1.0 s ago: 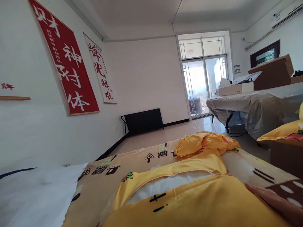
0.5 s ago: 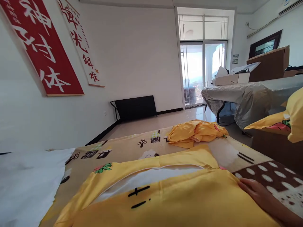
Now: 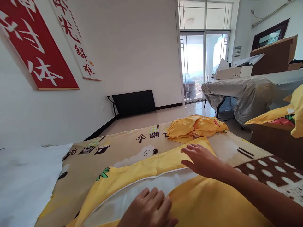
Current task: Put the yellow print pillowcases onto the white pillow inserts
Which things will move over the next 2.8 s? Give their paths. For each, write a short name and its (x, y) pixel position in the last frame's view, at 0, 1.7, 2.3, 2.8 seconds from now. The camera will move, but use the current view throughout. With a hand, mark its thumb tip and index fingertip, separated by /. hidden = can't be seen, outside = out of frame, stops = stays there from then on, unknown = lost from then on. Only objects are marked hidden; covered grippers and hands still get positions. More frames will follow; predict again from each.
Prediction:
yellow print pillowcase: (175, 189) (173, 180) (171, 189) (167, 188)
white pillow insert: (137, 194) (147, 191) (142, 207) (135, 215)
left hand: (178, 212)/(171, 210) (173, 186)/(177, 188) (200, 168)/(202, 174) (205, 169)/(205, 168)
right hand: (185, 160)/(184, 156) (198, 159)/(193, 157) (210, 151)/(205, 149) (211, 149)/(203, 145)

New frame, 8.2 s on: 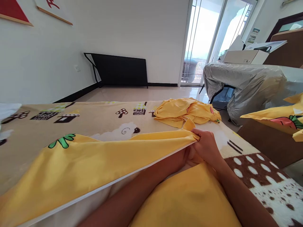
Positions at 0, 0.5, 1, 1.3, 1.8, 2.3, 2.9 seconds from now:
left hand: (190, 146)/(193, 139) (192, 149)/(197, 139) (195, 160)/(194, 152) (192, 158)/(195, 160) (192, 149)/(197, 136) (192, 148)/(194, 140) (192, 147)/(195, 138)
right hand: (195, 143)/(190, 143) (197, 138)/(187, 130) (197, 136)/(187, 130) (196, 137)/(187, 132) (195, 139)/(187, 137) (196, 143)/(191, 147) (197, 142)/(185, 136)

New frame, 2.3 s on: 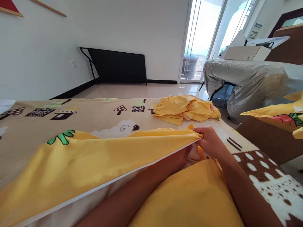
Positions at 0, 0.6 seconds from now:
right hand: (196, 140)/(192, 144) (197, 139)/(185, 133)

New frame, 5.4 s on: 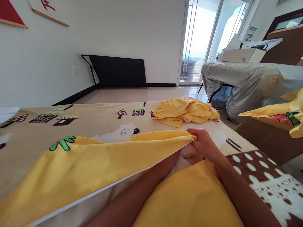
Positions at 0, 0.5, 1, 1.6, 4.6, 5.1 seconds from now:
yellow print pillowcase: (140, 172) (139, 172) (139, 172) (135, 176) hidden hidden
right hand: (190, 140)/(183, 141) (190, 143)/(185, 147) (197, 131)/(190, 135) (194, 130)/(197, 124) unknown

